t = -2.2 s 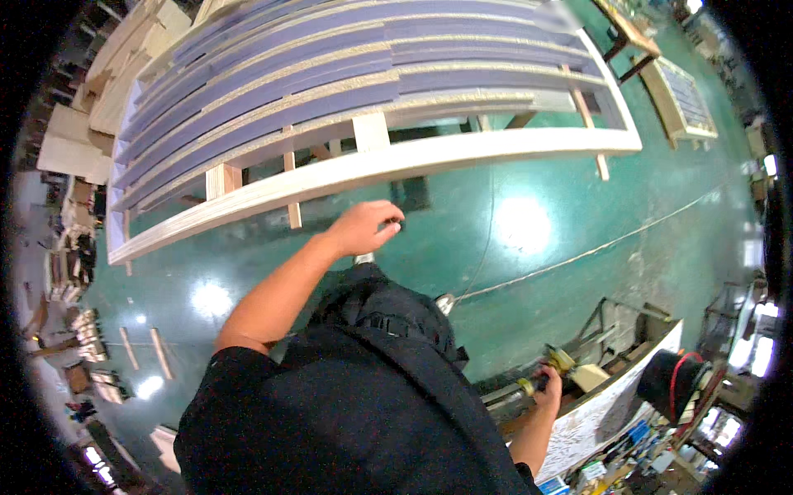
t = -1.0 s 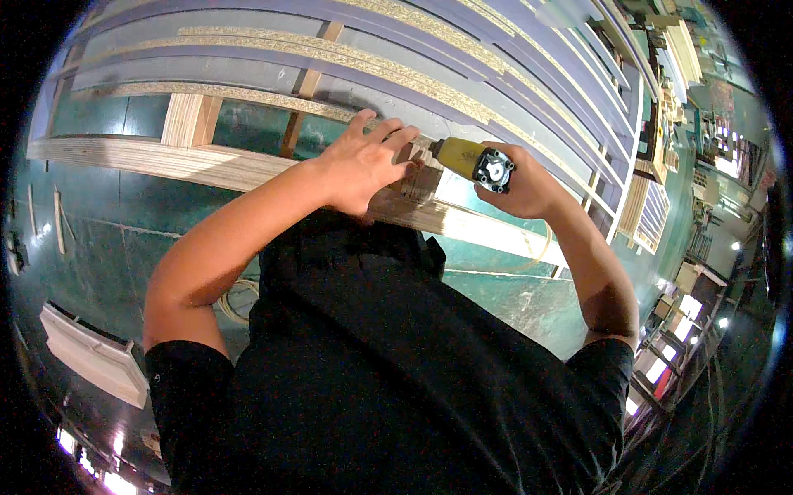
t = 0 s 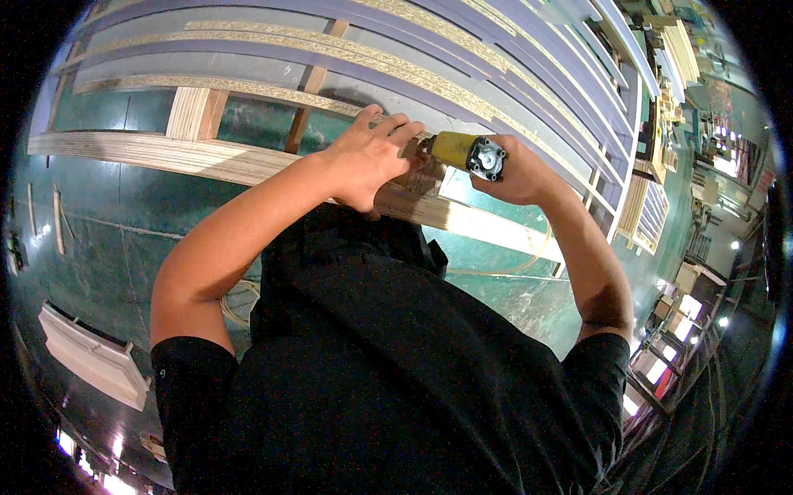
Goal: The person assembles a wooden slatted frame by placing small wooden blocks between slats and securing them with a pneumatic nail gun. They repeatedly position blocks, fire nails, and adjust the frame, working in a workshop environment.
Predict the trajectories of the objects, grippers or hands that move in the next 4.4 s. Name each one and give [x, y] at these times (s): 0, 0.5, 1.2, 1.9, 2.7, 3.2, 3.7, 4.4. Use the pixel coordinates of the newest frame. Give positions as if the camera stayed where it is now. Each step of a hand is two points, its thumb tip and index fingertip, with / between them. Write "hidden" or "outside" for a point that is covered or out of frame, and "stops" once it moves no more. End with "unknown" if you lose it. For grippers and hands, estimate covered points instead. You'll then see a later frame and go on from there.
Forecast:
yellow and black pneumatic nail gun: [465, 153] [491, 165] [472, 190] [219, 82] [241, 87] [268, 125] [451, 286] [490, 384]
left hand: [370, 203]/[391, 171] [370, 209]/[422, 160] [258, 182]/[309, 97] [184, 166]/[209, 88] [184, 166]/[210, 110] [175, 174]/[211, 107] [360, 287]/[391, 232] [451, 387]/[491, 369]
right hand: [474, 180]/[471, 160] [495, 189]/[491, 164] [466, 221]/[478, 170] [214, 114]/[239, 84] [239, 118]/[258, 90] [259, 161]/[279, 115] [442, 278]/[434, 276] [499, 393]/[498, 376]

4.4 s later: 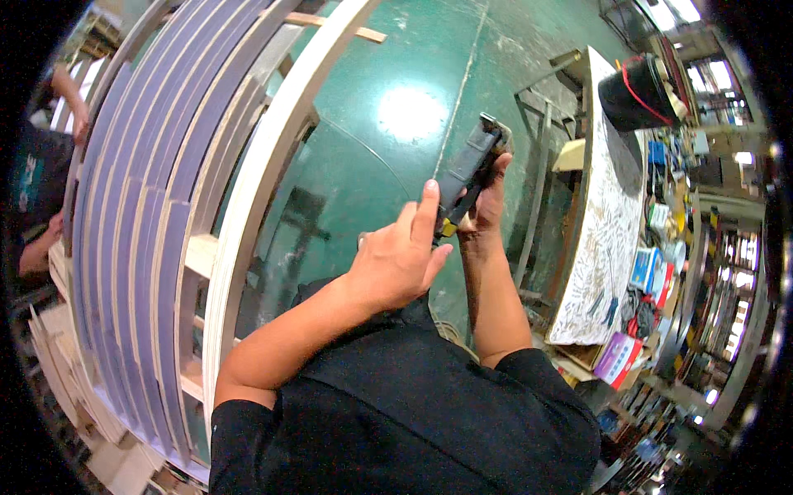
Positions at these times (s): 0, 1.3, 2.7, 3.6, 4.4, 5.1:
yellow and black pneumatic nail gun: [471, 173] [554, 283] [511, 227] [577, 276] [573, 383] [564, 375]
strip of metal staples: hidden hidden hidden [620, 316] [601, 301] [631, 325]
left hand: [438, 247]/[419, 180] [448, 390]/[507, 336] [373, 224]/[374, 223] [560, 275]/[569, 267] [592, 288]/[598, 293] [619, 303]/[620, 301]
right hand: [510, 152]/[473, 151] [576, 289]/[543, 255] [500, 218]/[505, 220] [587, 275]/[585, 278] [579, 399]/[572, 391] [556, 403]/[568, 385]

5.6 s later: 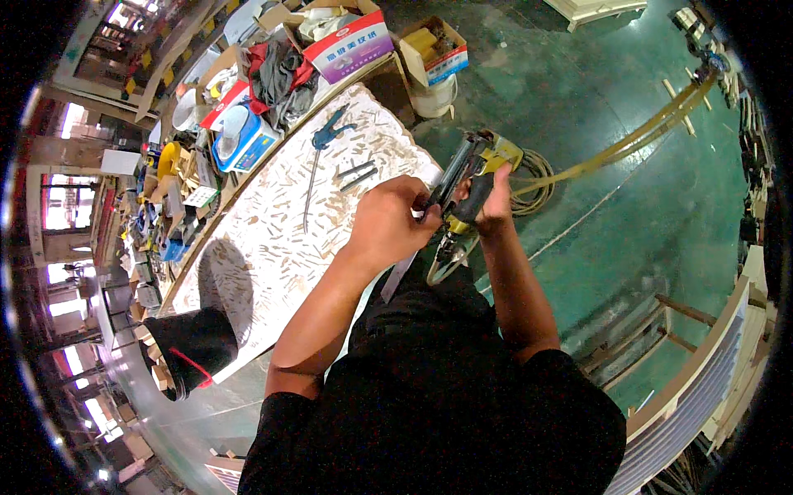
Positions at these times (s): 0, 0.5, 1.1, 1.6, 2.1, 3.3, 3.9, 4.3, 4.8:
yellow and black pneumatic nail gun: [473, 176] [486, 176] [494, 183] [464, 252] [543, 397] [609, 331] [535, 307] [558, 333] [604, 415]
left hand: [430, 210]/[423, 206] [461, 233]/[453, 198] [401, 273]/[406, 254] [319, 361]/[363, 278] [477, 324]/[473, 317] [473, 292]/[467, 288] [553, 374]/[549, 372] [657, 402]/[655, 402] [675, 410]/[674, 413]
right hand: [508, 164]/[468, 165] [520, 158]/[485, 157] [526, 160]/[491, 165] [467, 247]/[454, 232] [529, 399]/[547, 399] [614, 343]/[614, 320] [543, 318]/[533, 307] [569, 331]/[556, 334] [608, 411]/[603, 416]

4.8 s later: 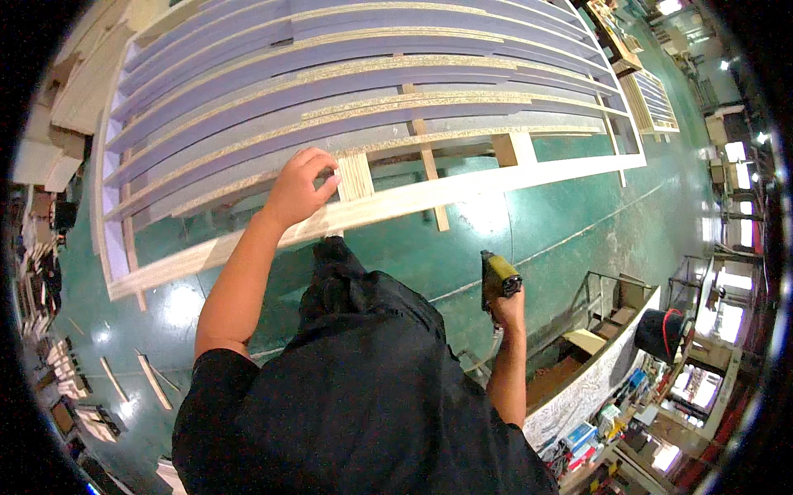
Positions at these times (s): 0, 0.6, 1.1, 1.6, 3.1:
yellow and black pneumatic nail gun: [498, 278] [561, 170] [545, 138] [542, 133] [424, 307]
left hand: [335, 181]/[332, 168] [429, 172]/[427, 144] [504, 198]/[508, 151] [501, 196]/[507, 151] [244, 277]/[243, 266]
right hand: [492, 281]/[495, 270] [575, 180]/[563, 161] [559, 147]/[542, 133] [559, 145]/[538, 128] [426, 324]/[429, 322]

